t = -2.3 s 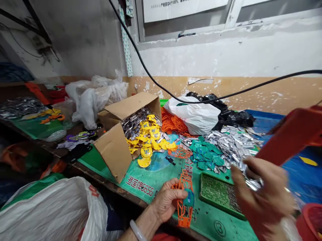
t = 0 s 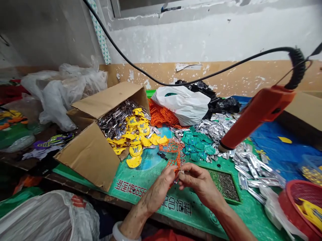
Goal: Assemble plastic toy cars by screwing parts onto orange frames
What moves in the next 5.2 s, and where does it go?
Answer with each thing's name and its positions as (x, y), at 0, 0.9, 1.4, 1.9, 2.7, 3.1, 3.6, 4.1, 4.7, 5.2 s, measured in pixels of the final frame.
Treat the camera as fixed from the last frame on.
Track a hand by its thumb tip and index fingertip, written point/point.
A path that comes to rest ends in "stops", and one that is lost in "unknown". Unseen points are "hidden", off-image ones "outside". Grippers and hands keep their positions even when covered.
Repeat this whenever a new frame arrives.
orange toy car frame with teal part: (177, 171) (183, 173) (181, 174) (180, 173) (180, 174) (186, 173) (185, 172) (184, 173) (180, 176) (174, 178)
chrome toy car side panel: (180, 173) (185, 184) hidden hidden hidden (183, 183) (185, 187) (185, 188) (181, 186) (176, 184)
left hand: (175, 173)/(184, 169) (180, 185)/(184, 188) (179, 190)/(189, 190) (181, 189)/(188, 188) (182, 191)/(188, 190) (174, 184)/(178, 184) (176, 183)/(182, 180) (176, 185)/(183, 183) (177, 186)/(177, 192) (182, 187)/(181, 196)
right hand: (179, 175)/(179, 174) (191, 186)/(186, 183) (196, 189)/(190, 190) (194, 186)/(189, 188) (193, 188)/(186, 186) (195, 189)/(189, 185) (194, 188)/(188, 185) (194, 190)/(188, 186) (185, 188)/(186, 193) (178, 183)/(178, 186)

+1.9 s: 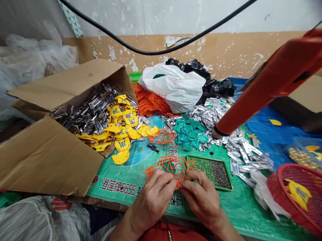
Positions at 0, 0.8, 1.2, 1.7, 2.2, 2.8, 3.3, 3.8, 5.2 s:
orange electric screwdriver: (267, 87) (267, 87) (267, 87) (267, 87) (267, 87) (267, 87) (267, 87) (267, 87) (243, 131)
orange toy car frame with teal part: (170, 169) (171, 170) (176, 169) (176, 167) (175, 169) (170, 172) (165, 174) (163, 184) (167, 182)
chrome toy car side panel: hidden hidden (173, 180) (175, 184) (176, 185) (172, 183) (166, 180) (167, 175) (169, 174)
left hand: (171, 186)/(179, 185) (173, 188)/(179, 187) (163, 183)/(168, 183) (165, 181)/(172, 178) (165, 183)/(173, 181) (166, 184)/(166, 191) (173, 184)/(172, 192) (171, 177)/(166, 185) (174, 175)/(174, 179)
right hand: (186, 182)/(180, 186) (185, 184)/(177, 183) (187, 186)/(180, 182) (186, 184)/(180, 181) (185, 185)/(179, 182) (176, 186)/(177, 190) (169, 180)/(169, 181) unknown

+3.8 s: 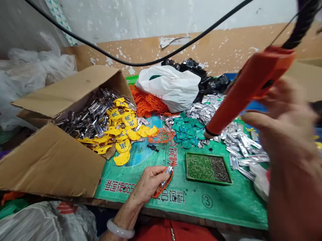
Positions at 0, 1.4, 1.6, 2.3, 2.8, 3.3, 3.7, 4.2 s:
orange electric screwdriver: (247, 90) (236, 126) (237, 127) (273, 125) (245, 126) (245, 126) (244, 126) (245, 130)
orange toy car frame with teal part: (164, 182) (167, 180) (170, 179) (174, 182) (175, 180) (174, 177) (174, 181) (173, 182)
chrome toy car side panel: (168, 173) (169, 172) (172, 171) (176, 170) stops
left hand: (171, 175)/(167, 183) (174, 172)/(174, 177) (176, 172)/(176, 177) (181, 172)/(179, 173) (184, 174)/(181, 173) (182, 174)/(180, 174) stops

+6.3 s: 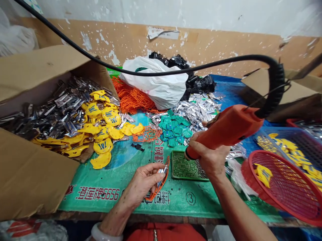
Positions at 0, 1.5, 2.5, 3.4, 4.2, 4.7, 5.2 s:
orange electric screwdriver: (225, 131) (221, 145) (217, 154) (231, 144) (218, 124) (211, 115) (211, 115)
orange toy car frame with teal part: (160, 179) (161, 182) (160, 181) (158, 179) (153, 169) (134, 171) (116, 172)
chrome toy car side panel: (162, 173) (164, 175) (162, 181) (161, 173) (144, 165) (125, 179) (107, 183)
left hand: (165, 174)/(167, 169) (165, 171)/(167, 166) (166, 170)/(165, 164) (161, 168)/(160, 164) (144, 165)/(148, 160) (129, 182)/(128, 171) (104, 171)/(107, 167)
right hand: (189, 141)/(196, 140) (176, 165)/(190, 125) (161, 174)/(168, 160) (189, 156)/(209, 116) unknown

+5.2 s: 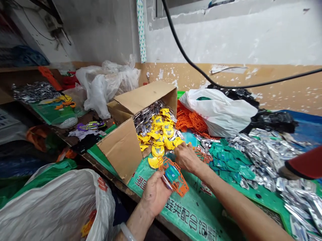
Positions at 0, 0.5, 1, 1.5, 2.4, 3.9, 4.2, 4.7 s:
orange toy car frame with teal part: (174, 176) (177, 177) (187, 179) (198, 187) (202, 187) (223, 190) (224, 190) (227, 195)
chrome toy car side panel: (166, 181) hidden hidden hidden hidden (224, 179) (223, 177) (226, 180)
chrome toy car side panel: hidden (190, 166) (198, 181) (206, 194) (210, 186) (224, 204) (226, 207) (229, 215)
left hand: (166, 170)/(167, 168) (173, 168)/(172, 164) (186, 173)/(179, 164) (199, 183)/(196, 176) (201, 183)/(195, 175) (216, 202)/(225, 198) (219, 206)/(226, 201) (220, 213)/(225, 207)
right hand: (172, 157)/(174, 153) (191, 169)/(188, 171) (203, 182)/(198, 177) (207, 190)/(201, 178) (215, 186)/(210, 186) (232, 208)/(235, 209) (237, 213)/(236, 211) (241, 219)/(240, 217)

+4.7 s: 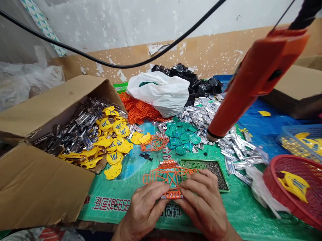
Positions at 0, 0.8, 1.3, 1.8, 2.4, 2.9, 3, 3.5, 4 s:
orange toy car frame with teal part: (170, 177) (168, 180) (169, 181) (174, 181) (174, 182) (169, 178) (168, 177) (163, 191) (167, 194)
chrome toy car side panel: (169, 163) (167, 165) (169, 166) (178, 167) (177, 169) (171, 165) (170, 166) hidden hidden
chrome toy car side panel: (172, 197) (172, 199) (176, 203) hidden hidden (173, 193) (171, 192) (166, 193) (166, 189)
left hand: (166, 198)/(170, 190) (166, 199)/(172, 194) (166, 203)/(175, 198) (166, 201)/(171, 198) (163, 202)/(170, 206) (164, 192)/(173, 190) (163, 192)/(169, 195) (169, 198)/(167, 211) (166, 194)/(170, 197)
right hand: (180, 195)/(180, 194) (178, 196)/(178, 192) (182, 199)/(178, 195) (185, 199)/(180, 197) (184, 200)/(180, 199) (176, 192)/(175, 192) (174, 193)/(174, 194) (160, 198)/(168, 201) (232, 109)/(249, 90)

